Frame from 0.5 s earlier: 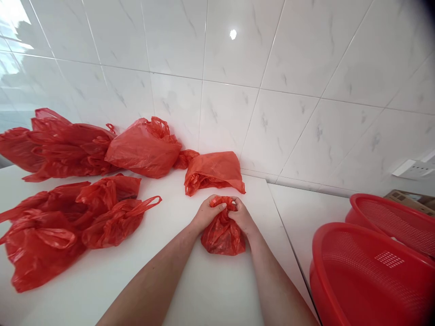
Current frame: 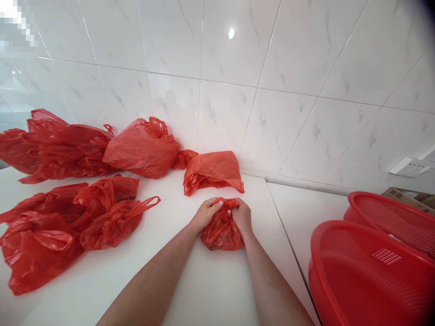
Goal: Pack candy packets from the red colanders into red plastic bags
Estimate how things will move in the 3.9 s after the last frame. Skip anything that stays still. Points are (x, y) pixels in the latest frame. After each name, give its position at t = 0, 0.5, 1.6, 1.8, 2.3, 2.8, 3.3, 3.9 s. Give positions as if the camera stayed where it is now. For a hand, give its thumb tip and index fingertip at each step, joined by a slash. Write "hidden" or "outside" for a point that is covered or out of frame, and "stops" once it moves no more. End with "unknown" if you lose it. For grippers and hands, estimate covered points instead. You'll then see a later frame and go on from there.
small filled red plastic bag: (222, 228) (227, 227) (226, 217) (226, 217) (233, 220) (232, 221) (212, 207) hidden
bunch of filled red plastic bags: (71, 227) (71, 227) (71, 227) (71, 227) (71, 227) (71, 227) (71, 227) (83, 235)
left hand: (224, 202)/(226, 206) (220, 201)/(225, 195) (201, 198)/(202, 190) (211, 200)/(207, 185) (234, 234)/(231, 196) (230, 221)/(238, 211) (206, 209)/(209, 198) (111, 237)/(80, 206)
right hand: (232, 207)/(230, 207) (242, 200)/(239, 196) (259, 199)/(259, 201) (256, 197)/(253, 198) (247, 196)/(240, 195) (236, 200)/(234, 199) (242, 198)/(238, 198) (237, 201)/(237, 199)

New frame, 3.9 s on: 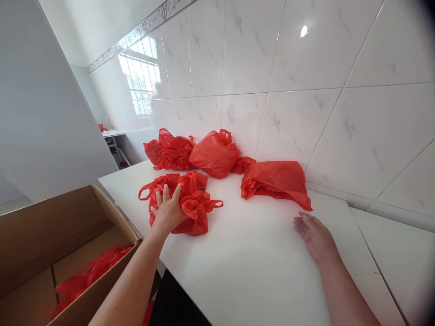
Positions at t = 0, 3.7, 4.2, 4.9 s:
right hand: (302, 215)/(300, 213) (292, 217)/(291, 215) (293, 218)/(291, 215) (283, 221)/(280, 219)

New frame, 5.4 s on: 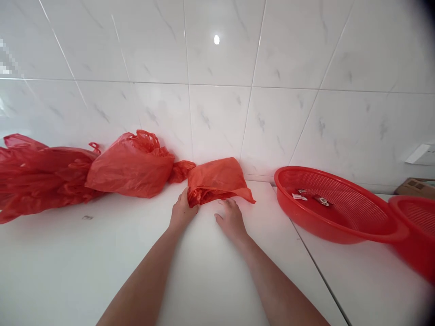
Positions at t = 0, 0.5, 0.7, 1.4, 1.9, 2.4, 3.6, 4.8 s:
stack of empty red plastic bags: (218, 180) (221, 177) (220, 178) (212, 182) (231, 193) (221, 195) (204, 183) (204, 183)
thin red plastic bag: hidden hidden hidden (225, 209) (242, 242) (249, 265) (273, 242) (330, 293)
left hand: (198, 204)/(189, 187) (204, 194)/(195, 179) (201, 191)/(201, 179) (212, 197)/(211, 185) (222, 213)/(235, 199) (222, 206)/(233, 206) (236, 229)/(236, 212) (278, 320)/outside
right hand: (218, 215)/(218, 201) (216, 200)/(218, 185) (214, 203)/(211, 191) (230, 197)/(230, 206) (242, 245)/(236, 230) (267, 284)/(267, 284) (322, 266)/(313, 263) unknown

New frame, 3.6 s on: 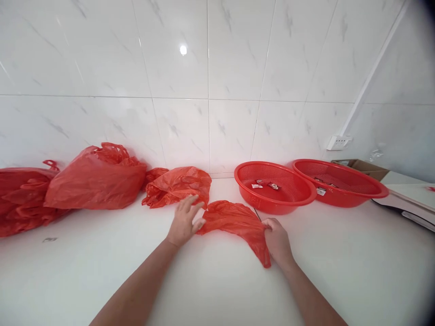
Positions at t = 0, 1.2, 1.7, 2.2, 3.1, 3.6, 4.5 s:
thin red plastic bag: (235, 223) (255, 240) (235, 246) (219, 250) (221, 236) (216, 230) (207, 227)
left hand: (204, 219)/(204, 204) (222, 265)/(234, 269) (187, 256)/(183, 241) (204, 250)/(216, 234) (193, 238)/(197, 232) (187, 231)/(191, 225) (187, 236)/(194, 233)

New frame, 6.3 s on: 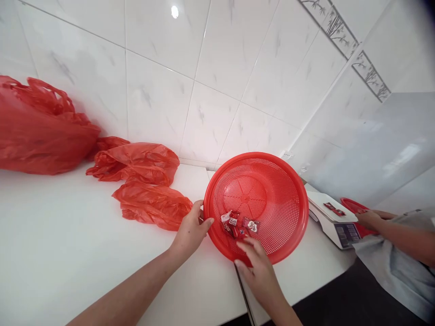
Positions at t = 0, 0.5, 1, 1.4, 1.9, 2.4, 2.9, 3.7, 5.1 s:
thin red plastic bag: (154, 205) (154, 205) (154, 205) (154, 205) (154, 205) (154, 205) (154, 205) (154, 205) (159, 219)
red plastic colander: (256, 208) (255, 210) (255, 211) (253, 209) (262, 214) (266, 217) (268, 219) (271, 218) (256, 220)
handful of red and white candy packets: (238, 225) (235, 224) (228, 226) (229, 227) (235, 229) (236, 236) (238, 237) (251, 233) (165, 194)
left hand: (213, 217)/(210, 205) (213, 222)/(212, 207) (211, 223)/(211, 207) (211, 222)/(210, 208) (212, 221)/(210, 214) (214, 222)/(211, 219) (214, 223)/(211, 219) (220, 221)/(217, 214) (144, 236)/(157, 225)
right hand: (241, 257)/(238, 242) (238, 234)/(250, 211) (224, 231)/(230, 208) (223, 229)/(227, 225) (230, 235)/(231, 226) (231, 242)/(231, 227) (240, 240)/(232, 234) (249, 226)/(247, 215) (169, 191)/(169, 180)

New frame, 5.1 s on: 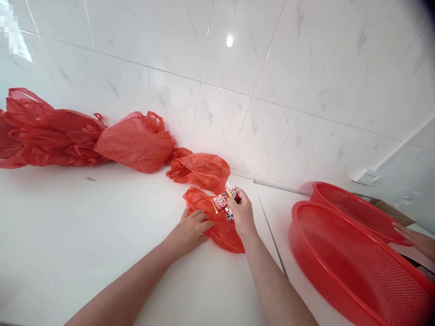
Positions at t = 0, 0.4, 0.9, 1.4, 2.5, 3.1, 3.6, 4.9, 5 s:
thin red plastic bag: (216, 224) (212, 214) (216, 217) (214, 216) (223, 214) (228, 208) (226, 213) (240, 215) (243, 217)
handful of red and white candy packets: (225, 201) (208, 211) (214, 213) (214, 213) hidden (220, 202) hidden hidden hidden
left hand: (204, 235)/(214, 229) (198, 236)/(208, 230) (192, 219)/(196, 219) (193, 204)/(180, 192) (185, 200)/(183, 191) (182, 191)/(184, 191) (182, 191)/(186, 194) (221, 192)/(222, 189) (223, 195)/(224, 196)
right hand: (228, 199)/(228, 188) (208, 217)/(209, 199) (233, 202)/(232, 196) (237, 219)/(240, 207) (263, 211)/(261, 214) (272, 214)/(273, 202) (275, 211)/(271, 213) (291, 210)/(282, 206) (293, 211)/(288, 212)

